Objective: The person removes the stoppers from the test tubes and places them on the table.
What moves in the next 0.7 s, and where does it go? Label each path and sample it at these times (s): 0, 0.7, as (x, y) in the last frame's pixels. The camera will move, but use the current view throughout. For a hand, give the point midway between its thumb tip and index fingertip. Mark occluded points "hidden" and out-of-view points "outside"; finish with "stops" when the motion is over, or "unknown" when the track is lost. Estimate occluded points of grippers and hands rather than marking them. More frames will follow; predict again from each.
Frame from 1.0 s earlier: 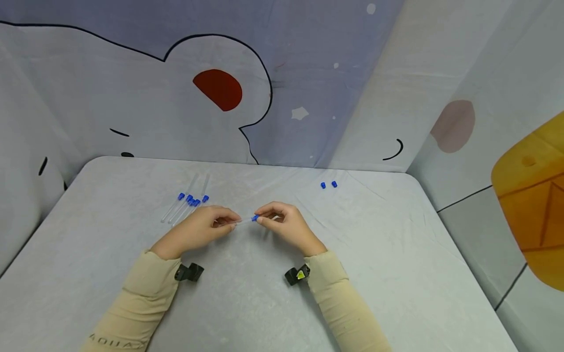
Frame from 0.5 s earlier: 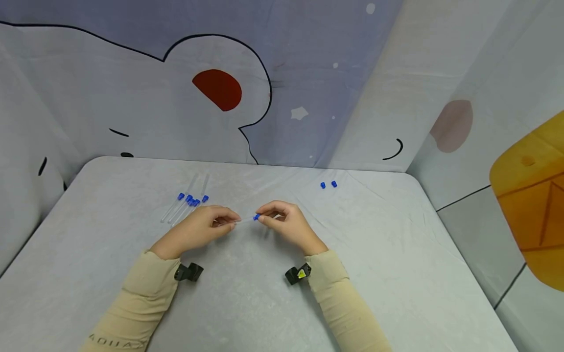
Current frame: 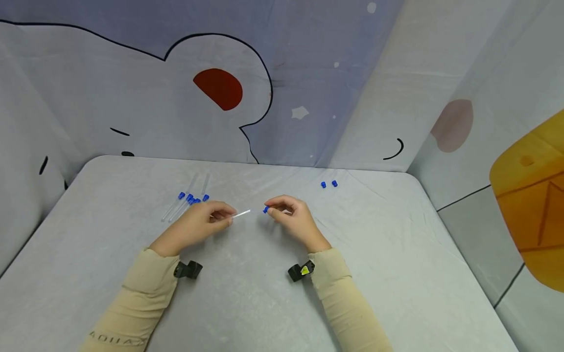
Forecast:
clear test tube: (236, 215) (221, 201)
blue stopper: (265, 209) (292, 198)
left hand: (232, 217) (217, 205)
right hand: (265, 206) (289, 195)

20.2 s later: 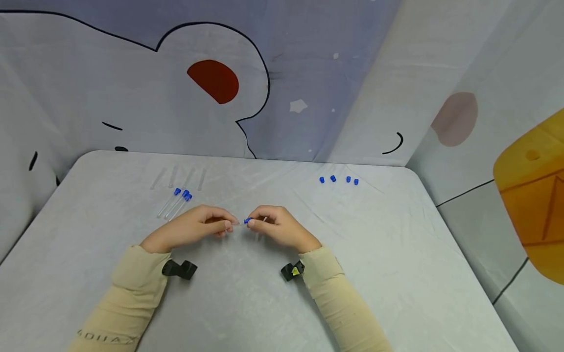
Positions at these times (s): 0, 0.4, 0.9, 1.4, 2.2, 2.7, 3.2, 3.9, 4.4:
clear test tube: (232, 224) (233, 223) (233, 222) (234, 224) (234, 225) (234, 220) (234, 217) (236, 217) (222, 206)
blue stopper: (247, 221) (248, 221) (249, 218) (250, 221) (248, 222) (249, 216) (249, 212) (252, 208) (273, 196)
left hand: (233, 224) (233, 223) (232, 221) (233, 223) (234, 223) (232, 219) (232, 217) (233, 218) (223, 207)
right hand: (247, 223) (247, 223) (246, 220) (246, 223) (247, 224) (247, 218) (248, 213) (248, 208) (268, 194)

